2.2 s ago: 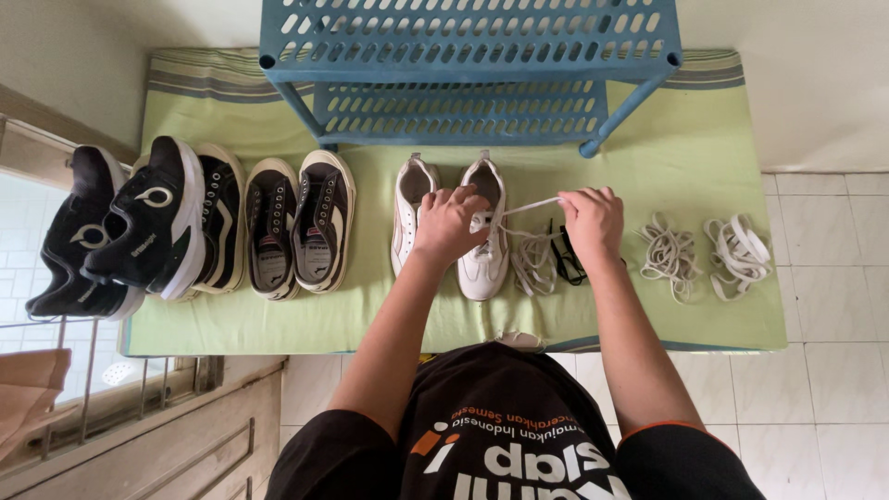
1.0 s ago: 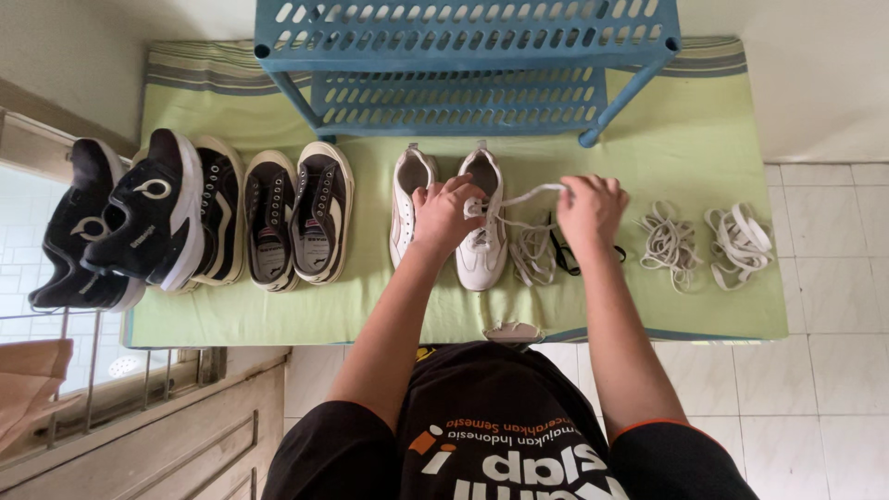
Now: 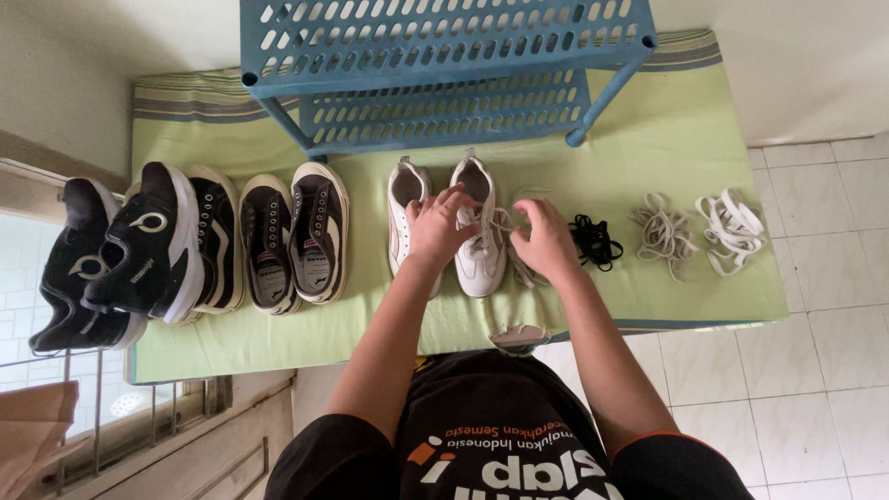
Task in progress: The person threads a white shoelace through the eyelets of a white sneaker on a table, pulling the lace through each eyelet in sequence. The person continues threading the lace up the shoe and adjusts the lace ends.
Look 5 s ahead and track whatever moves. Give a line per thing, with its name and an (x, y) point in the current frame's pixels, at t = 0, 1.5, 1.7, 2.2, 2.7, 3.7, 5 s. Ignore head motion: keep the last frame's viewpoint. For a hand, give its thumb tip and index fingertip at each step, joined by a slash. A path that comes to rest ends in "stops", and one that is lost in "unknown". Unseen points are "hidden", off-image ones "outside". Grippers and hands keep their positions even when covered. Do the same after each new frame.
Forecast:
white shoelace: (497, 221) (530, 257) (522, 249) (513, 244) (510, 239) (487, 214) (488, 215)
left hand: (477, 233)/(470, 206) (509, 272)/(503, 254) (538, 250)/(525, 255) (508, 249)/(504, 248) (521, 260)/(515, 250) (481, 223)/(476, 200) (484, 220)/(476, 202)
right hand: (516, 229)/(518, 205) (571, 238)/(569, 232) (552, 255)/(537, 243) (544, 279)/(523, 272) (517, 247)/(515, 244) (496, 206)/(494, 198) (499, 208)/(493, 201)

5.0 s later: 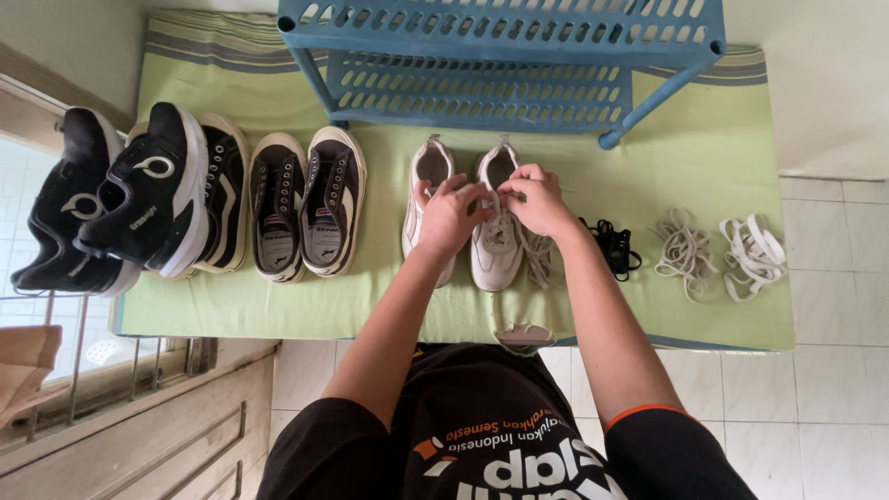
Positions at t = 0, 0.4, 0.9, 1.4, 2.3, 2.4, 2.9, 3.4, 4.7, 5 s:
white shoelace: (496, 208) (489, 204) (476, 197) (491, 200) (471, 188) (471, 189) (491, 206) (466, 191) stops
left hand: (492, 213)/(487, 193) (481, 203)/(477, 195) (445, 193)/(439, 189) (485, 204)/(486, 188) (424, 176)/(425, 172) (429, 181)/(427, 169) (481, 198)/(478, 196) (427, 184)/(422, 183) (430, 179)/(431, 174) (425, 180)/(425, 170)
right hand: (507, 203)/(502, 196) (491, 204)/(499, 194) (492, 202)/(499, 195) (497, 200)/(501, 190) (498, 197)/(501, 193) (498, 198)/(501, 193) (494, 203)/(508, 178) (496, 203)/(509, 181) (492, 206)/(504, 188) (491, 208)/(502, 190)

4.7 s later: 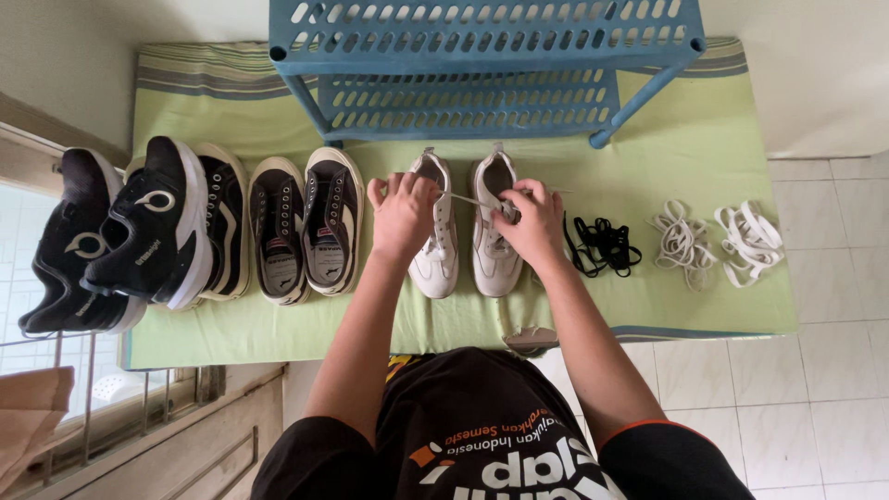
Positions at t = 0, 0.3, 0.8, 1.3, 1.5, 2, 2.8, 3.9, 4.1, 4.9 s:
white shoelace: (475, 201) (472, 203) (492, 213) (483, 213) (476, 215) (482, 213) (486, 207) (521, 200) (508, 213) (510, 220)
left hand: (430, 194)/(431, 189) (425, 195)/(425, 185) (476, 209)/(485, 201) (462, 205)/(471, 206) (455, 219)/(455, 217) (470, 207)/(471, 205) (420, 196)/(414, 185) (528, 219)/(521, 201) (515, 234)/(510, 198) (511, 223)/(516, 190)
right hand: (493, 216)/(503, 197) (492, 218)/(502, 199) (486, 230)/(502, 201) (490, 234)/(505, 202) (491, 232)/(502, 199) (486, 229)/(501, 195) (536, 217)/(541, 214) (523, 199)/(533, 155) (511, 213)/(520, 200) (526, 215)/(524, 214)

